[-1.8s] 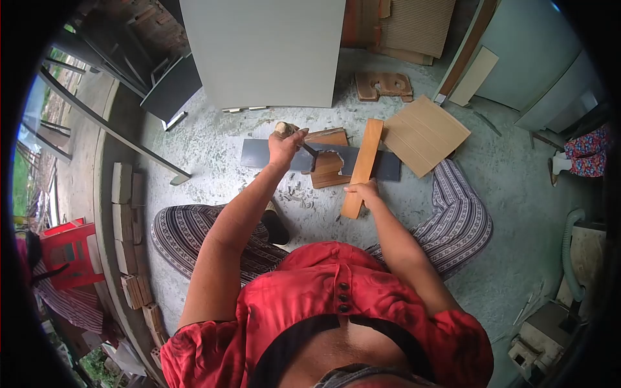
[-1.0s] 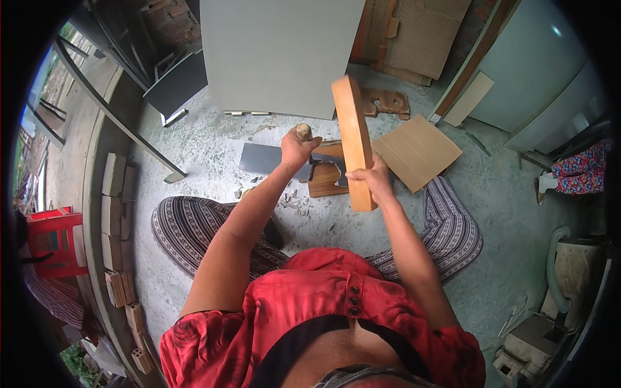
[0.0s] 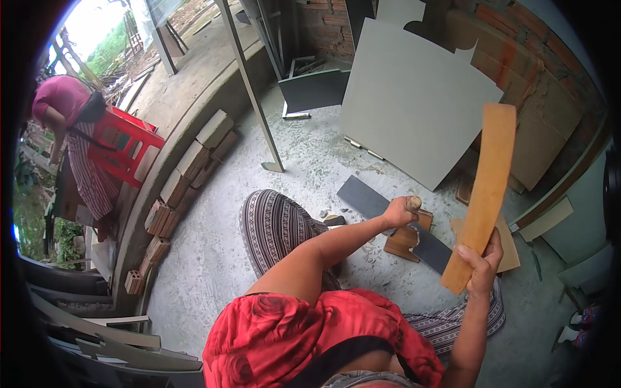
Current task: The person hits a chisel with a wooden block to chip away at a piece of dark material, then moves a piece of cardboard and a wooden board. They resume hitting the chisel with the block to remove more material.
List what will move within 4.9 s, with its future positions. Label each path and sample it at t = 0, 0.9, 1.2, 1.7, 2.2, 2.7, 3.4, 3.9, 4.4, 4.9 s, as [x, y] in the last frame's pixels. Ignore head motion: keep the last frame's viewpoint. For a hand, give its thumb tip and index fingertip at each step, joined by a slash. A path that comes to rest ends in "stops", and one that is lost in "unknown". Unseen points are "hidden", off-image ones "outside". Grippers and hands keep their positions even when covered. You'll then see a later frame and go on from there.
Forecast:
wooden-handled chisel: [412, 210] [364, 218] [367, 214] [408, 197] [413, 201] stops
long wooden block: [484, 198] [504, 206] [506, 208] [527, 223] [502, 222] [446, 215] [453, 209] [466, 198] [463, 197] [455, 200]
dark notched strip: [393, 222] [400, 221] [403, 222] [412, 222] stops
left hand: [416, 217]/[414, 209] [376, 205]/[372, 207] [381, 206]/[375, 205] [420, 193]/[415, 190] [425, 202]/[420, 198] [424, 208]/[422, 201] stops
right hand: [463, 249]/[475, 225] [482, 253]/[492, 228] [484, 257]/[493, 230] [505, 262]/[507, 232] [483, 266]/[495, 236] [440, 256]/[453, 243] [446, 252]/[460, 237] [451, 252]/[468, 235] [450, 249]/[468, 235] [446, 251]/[463, 240]

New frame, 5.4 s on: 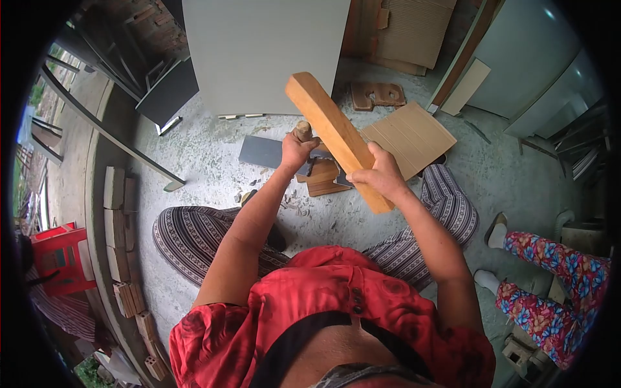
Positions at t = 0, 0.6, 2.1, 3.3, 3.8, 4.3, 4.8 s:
wooden-handled chisel: [306, 142] [305, 143] [301, 146] [307, 167] [295, 154] stops
long wooden block: [339, 140] [335, 144] [328, 133] [324, 153] [344, 111] [315, 141] [329, 149]
left hand: [317, 141]/[311, 135] [318, 143]/[312, 137] [314, 144]/[307, 142] [313, 149]/[307, 145] [310, 152]/[303, 153] [311, 154]/[304, 149] [313, 158]/[306, 154]
right hand: [351, 177]/[362, 158] [355, 180]/[366, 161] [348, 177]/[360, 158] [350, 188]/[361, 167] [359, 167]/[367, 141] [343, 188]/[356, 164] [349, 186]/[365, 165]

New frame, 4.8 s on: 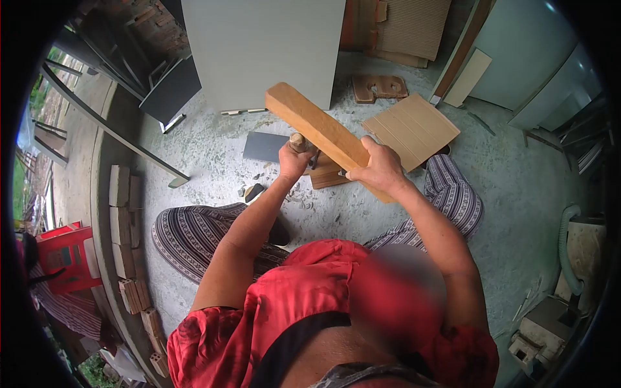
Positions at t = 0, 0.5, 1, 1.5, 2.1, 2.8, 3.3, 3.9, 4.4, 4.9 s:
wooden-handled chisel: [301, 148] [301, 154] [300, 156] [297, 142] [304, 142] [280, 133] [311, 154] [314, 150] [317, 155] [311, 131]
long wooden block: [329, 139] [317, 141] [319, 148] [344, 115] [337, 139] [380, 109] [394, 108] [398, 108] [391, 106] [410, 100]
dark notched strip: [270, 147] [270, 147] [270, 147] [270, 147] [270, 147] [270, 147] [270, 147] [330, 153] [325, 159] [321, 157]
left hand: [315, 149]/[307, 145] [316, 153]/[309, 148] [317, 153]/[309, 147] [313, 139]/[306, 142] [319, 141]/[312, 137] [290, 135]/[288, 135] [317, 167]/[312, 156] [326, 151]/[326, 142] [328, 155]/[330, 147] [326, 127]/[319, 125]
right hand: [350, 175]/[365, 154] [353, 175]/[362, 154] [356, 181]/[363, 158] [360, 160]/[368, 140] [360, 175]/[369, 154] [379, 148]/[385, 133] [392, 144]/[396, 129] [397, 143]/[400, 128] [391, 141]/[395, 128] [401, 133]/[407, 116]

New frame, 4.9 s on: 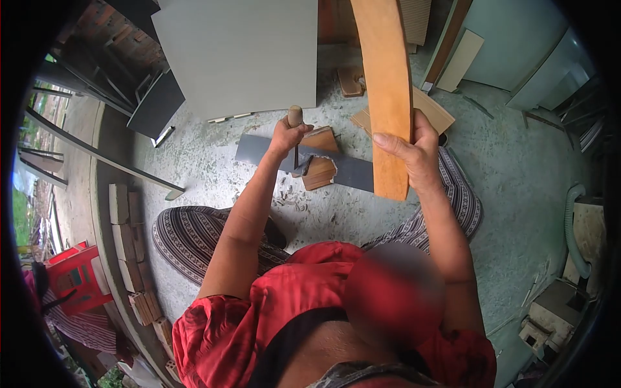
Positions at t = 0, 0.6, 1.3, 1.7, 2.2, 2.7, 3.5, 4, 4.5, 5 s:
wooden-handled chisel: [295, 134] [298, 136] [301, 139] [299, 138] [300, 157] [294, 142] [297, 144] [299, 145] [286, 140] [263, 127]
long wooden block: [388, 97] [367, 97] [345, 102] [328, 140] [319, 149] [366, 134] [364, 143] [363, 154] stops
square cardboard piece: [425, 113] [425, 113] [425, 113] [425, 113] [425, 113] [425, 113] [425, 113] [424, 126] [400, 42] [322, 76]
left hand: [310, 129]/[303, 127] [311, 133]/[304, 129] [313, 138]/[306, 134] [312, 141]/[310, 129] [306, 141]/[304, 135] [303, 142]/[300, 140] [307, 147]/[306, 142] [308, 147]/[306, 143] [297, 133]/[296, 130] [279, 130]/[282, 113]
right hand: [378, 136]/[386, 115] [366, 143]/[378, 124] [354, 154]/[368, 132] [347, 174]/[360, 151] [347, 180]/[356, 157] [361, 151]/[367, 142] [363, 155]/[377, 153] [408, 144]/[409, 154] [436, 85]/[432, 77] [393, 102]/[386, 89]

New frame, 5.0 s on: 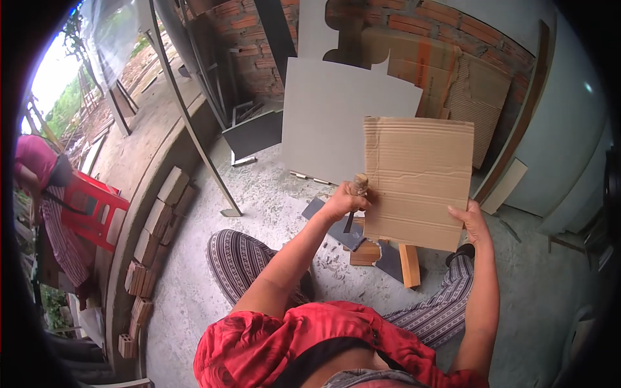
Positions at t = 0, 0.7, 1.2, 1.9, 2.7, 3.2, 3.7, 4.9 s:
wooden-handled chisel: [356, 199] [298, 173] [299, 186] [298, 192] stops
square cardboard piece: [417, 181] [502, 178] [511, 185] [493, 178] [394, 202] [406, 205] [407, 213] [406, 206]
left hand: [367, 205]/[373, 195] [313, 175]/[306, 171] [314, 194]/[308, 186] [310, 200]/[303, 192] [308, 201]/[300, 193] [308, 202]/[300, 195] [307, 201]/[301, 192] [308, 202]/[300, 197]
right hand: [448, 211]/[446, 201] [483, 192]/[455, 187] [478, 177]/[452, 172] [452, 180]/[433, 175] [435, 183]/[437, 186] [434, 185]/[432, 183] [437, 192]/[439, 195] [445, 186]/[448, 192]

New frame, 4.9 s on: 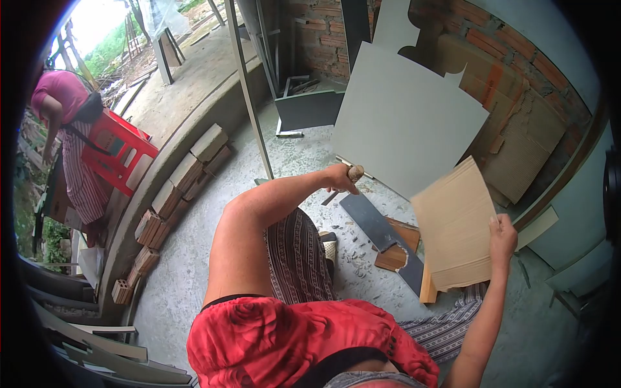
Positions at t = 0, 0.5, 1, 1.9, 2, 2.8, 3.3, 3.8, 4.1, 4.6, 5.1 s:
wooden-handled chisel: [344, 183] [348, 183] [351, 184] [346, 188] [346, 188] [348, 189] [337, 195] [346, 188] stops
square cardboard piece: [456, 226] [472, 238] [460, 229] [455, 225] [503, 196] [459, 248] [440, 233] [471, 240] [458, 231] [477, 243] [472, 239]
right hand: [494, 217]/[494, 223] [496, 225]/[501, 227] [511, 221]/[505, 224] [505, 210]/[499, 214] [508, 212]/[501, 217] [482, 219]/[485, 223] [487, 217]/[485, 219] [495, 229]/[491, 231] [509, 231]/[509, 236] [515, 237]/[516, 245] [515, 236]/[514, 245]

